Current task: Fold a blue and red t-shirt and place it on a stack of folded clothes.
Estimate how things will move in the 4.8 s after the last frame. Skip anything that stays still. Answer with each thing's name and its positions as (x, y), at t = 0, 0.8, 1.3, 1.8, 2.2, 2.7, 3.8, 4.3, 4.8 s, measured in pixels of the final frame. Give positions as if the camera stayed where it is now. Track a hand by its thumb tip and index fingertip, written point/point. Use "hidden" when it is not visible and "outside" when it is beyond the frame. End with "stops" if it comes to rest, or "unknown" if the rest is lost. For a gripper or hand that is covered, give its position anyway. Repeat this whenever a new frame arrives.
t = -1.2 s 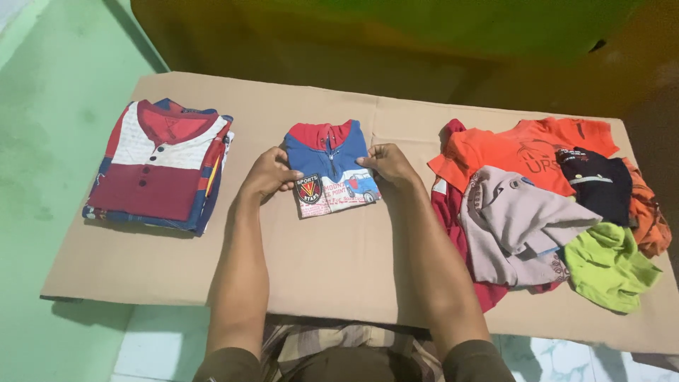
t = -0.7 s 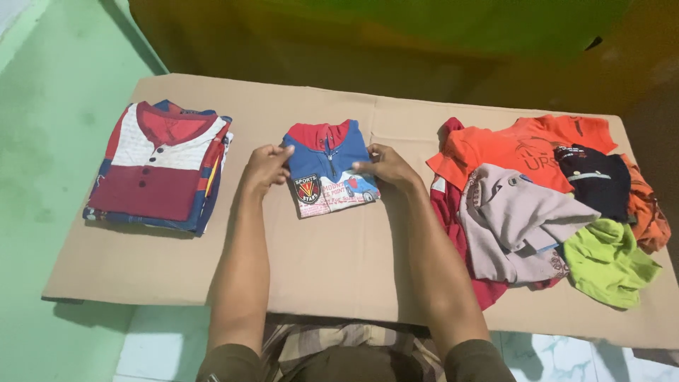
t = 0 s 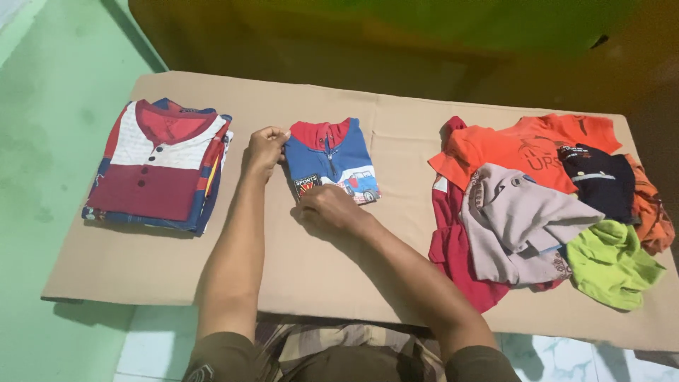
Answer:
left hand: (289, 134)/(288, 135) (302, 169)/(295, 178) (307, 216)/(304, 188) (314, 224)/(311, 190) (311, 194)/(298, 191) (361, 141)/(362, 134) (325, 143)/(318, 129) (300, 146)/(288, 151) (303, 146)/(291, 151)
right hand: (300, 216)/(299, 217) (361, 175)/(370, 177) (371, 195)/(382, 198) (372, 206)/(380, 201) (378, 199)/(385, 201) (382, 202)/(387, 202) (344, 180)/(352, 153) (359, 165)/(366, 156) (349, 152)/(360, 150)

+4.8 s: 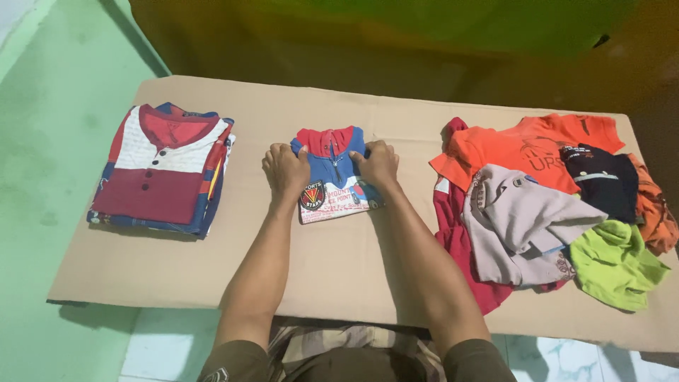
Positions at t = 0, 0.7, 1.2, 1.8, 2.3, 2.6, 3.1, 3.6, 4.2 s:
blue and red t-shirt with car print: (334, 173) (337, 170) (345, 166) (310, 162) (186, 146) (136, 155) (137, 163) stops
left hand: (304, 149)/(292, 154) (316, 146)/(307, 137) (334, 173)/(326, 141) (295, 158)/(292, 136) (163, 133)/(156, 114) (107, 136)/(97, 118) (101, 144)/(100, 136) (111, 151)/(108, 144) (132, 125)/(115, 119)
right hand: (350, 155)/(361, 152) (357, 156)/(365, 145) (365, 156)/(368, 133) (337, 171)/(342, 130) (232, 168)/(233, 115) (172, 174)/(179, 124) (167, 182)/(181, 133) (178, 183)/(197, 138) (158, 178)/(163, 129)

